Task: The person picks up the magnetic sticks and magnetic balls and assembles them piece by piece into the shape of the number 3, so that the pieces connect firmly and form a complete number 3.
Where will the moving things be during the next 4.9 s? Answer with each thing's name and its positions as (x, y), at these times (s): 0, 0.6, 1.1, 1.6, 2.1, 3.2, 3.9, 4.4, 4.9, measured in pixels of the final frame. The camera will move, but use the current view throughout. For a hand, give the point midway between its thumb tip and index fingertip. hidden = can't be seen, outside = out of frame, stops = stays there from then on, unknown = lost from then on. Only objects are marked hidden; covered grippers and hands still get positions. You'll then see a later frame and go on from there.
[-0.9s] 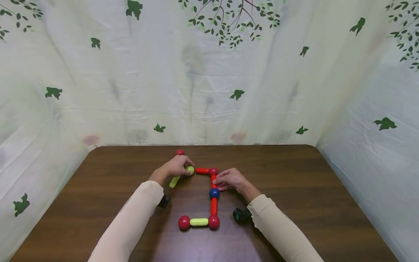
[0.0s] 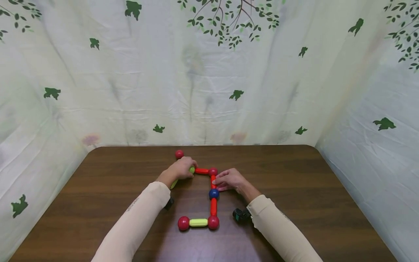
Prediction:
yellow-green magnetic stick: (174, 183) (174, 183) (174, 183) (174, 183) (174, 183) (174, 181) (175, 182) (175, 183) (181, 188)
left hand: (188, 172) (188, 171) (186, 172) (185, 174) (185, 173) (167, 180) (169, 183) (170, 184) (176, 189)

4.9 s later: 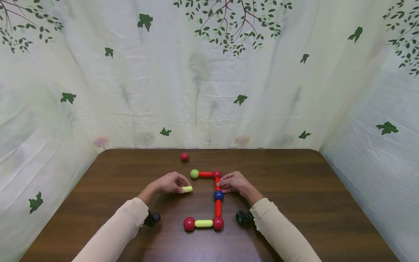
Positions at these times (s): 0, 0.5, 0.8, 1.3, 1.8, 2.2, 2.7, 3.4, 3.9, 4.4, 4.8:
yellow-green magnetic stick: (187, 189) (201, 193) (205, 193) stops
red magnetic ball: (185, 156) (185, 156) (185, 156) (185, 156) (185, 156) (185, 156) (185, 155) (184, 158) (180, 161) (182, 177) (186, 190)
left hand: (181, 190) (196, 192) (199, 194) (202, 196) (202, 195) (199, 187) (183, 158) (181, 159) (177, 162) (178, 178) (182, 191)

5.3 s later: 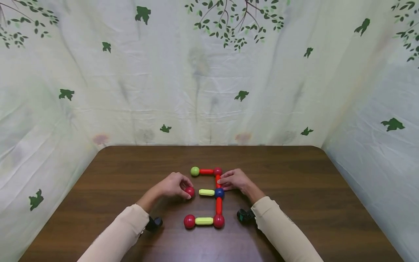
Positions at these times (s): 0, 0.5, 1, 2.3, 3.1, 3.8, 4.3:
left hand: (186, 193) (189, 193) (190, 193) (187, 174) stops

